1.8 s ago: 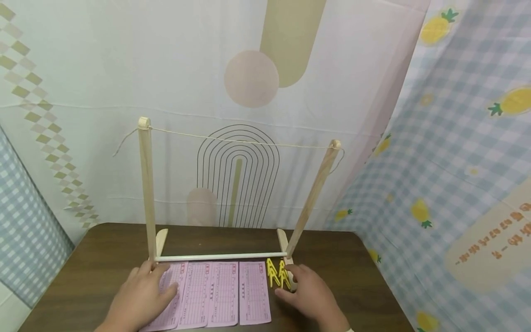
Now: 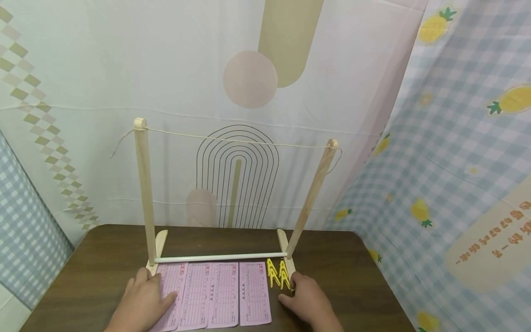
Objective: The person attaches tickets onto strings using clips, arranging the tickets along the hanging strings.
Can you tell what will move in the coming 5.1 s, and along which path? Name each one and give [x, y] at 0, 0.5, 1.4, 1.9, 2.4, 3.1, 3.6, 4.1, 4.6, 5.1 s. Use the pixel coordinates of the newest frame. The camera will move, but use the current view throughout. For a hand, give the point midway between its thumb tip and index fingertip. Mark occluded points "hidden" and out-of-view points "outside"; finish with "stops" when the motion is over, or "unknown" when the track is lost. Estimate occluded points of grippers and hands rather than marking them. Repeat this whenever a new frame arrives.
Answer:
pink paper ticket: [169, 295] [172, 295] [175, 293] [175, 292] [174, 291] [175, 289] [178, 290] [180, 289] [185, 288] [185, 285]
yellow plastic clip: [284, 279] [284, 279] [284, 279] [284, 279] [287, 287] [288, 288] [288, 289] [288, 290] [286, 289] [283, 286]
left hand: [169, 285] [172, 288] [175, 288] [175, 286] [173, 283] [175, 279] [176, 285] [176, 284] stops

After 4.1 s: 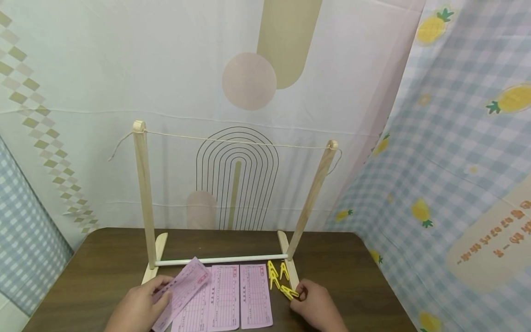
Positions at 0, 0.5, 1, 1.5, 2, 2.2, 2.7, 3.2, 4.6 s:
pink paper ticket: [181, 292] [185, 291] [186, 288] [184, 280] [183, 274] [182, 271] [183, 262] [185, 251] [186, 235]
yellow plastic clip: [289, 292] [288, 292] [284, 289] [280, 283] [276, 274] [272, 273] [263, 265] [259, 255] [253, 223]
left hand: [177, 288] [180, 288] [181, 286] [179, 278] [177, 274] [176, 270] [175, 261] [178, 251] [178, 234]
right hand: [298, 299] [294, 292] [288, 287] [284, 280] [279, 271] [275, 270] [266, 261] [263, 251] [258, 219]

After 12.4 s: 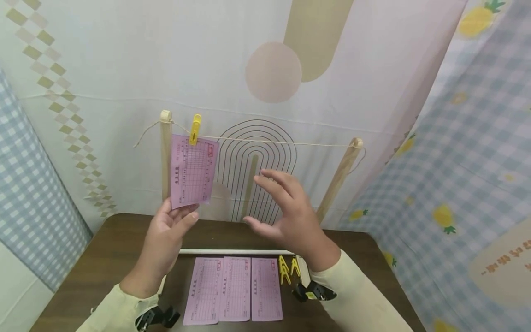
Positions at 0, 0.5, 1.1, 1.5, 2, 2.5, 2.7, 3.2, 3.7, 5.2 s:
left hand: [197, 200] [204, 215] [211, 235] [212, 249] [208, 259] [205, 266] [206, 268] [204, 270] [196, 275] [198, 272]
right hand: [253, 200] [262, 220] [267, 241] [272, 252] [280, 258] [288, 262] [289, 265] [287, 276] [286, 285] [291, 286]

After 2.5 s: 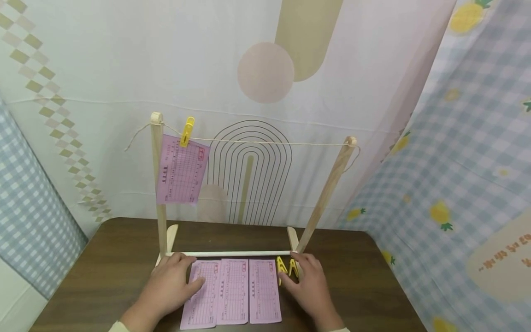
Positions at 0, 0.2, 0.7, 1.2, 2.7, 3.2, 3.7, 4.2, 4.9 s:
pink paper ticket: [201, 294] [201, 294] [201, 294] [201, 294] [192, 295] [191, 294] [195, 289] [199, 284] [199, 277]
left hand: [202, 269] [203, 271] [201, 273] [193, 278] [195, 275] [193, 269] [195, 266] [199, 271] [199, 265]
right hand: [286, 263] [287, 265] [285, 277] [284, 286] [290, 287] [286, 287] [284, 286] [285, 286] [289, 284]

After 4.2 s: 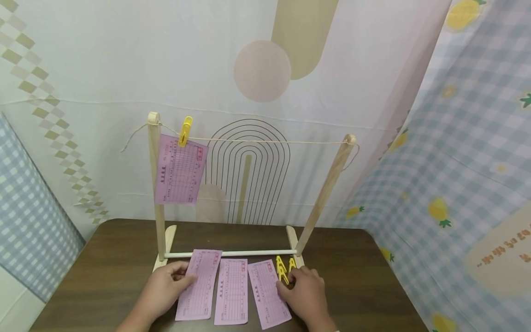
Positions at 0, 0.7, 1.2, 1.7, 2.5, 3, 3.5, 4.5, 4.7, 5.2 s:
pink paper ticket: [198, 285] [199, 278] [200, 269] [202, 267] [206, 258] [209, 253] [212, 244] [214, 223] [217, 218] [223, 207]
yellow plastic clip: [282, 274] [282, 273] [280, 271] [279, 268] [275, 264] [274, 253] [276, 242] [273, 217] [271, 212] [271, 194]
left hand: [199, 272] [198, 266] [199, 262] [200, 259] [203, 250] [206, 245] [209, 236] [210, 217] [213, 212] [219, 203]
right hand: [285, 285] [289, 283] [286, 276] [285, 271] [280, 258] [279, 251] [281, 240] [280, 215] [279, 211] [283, 194]

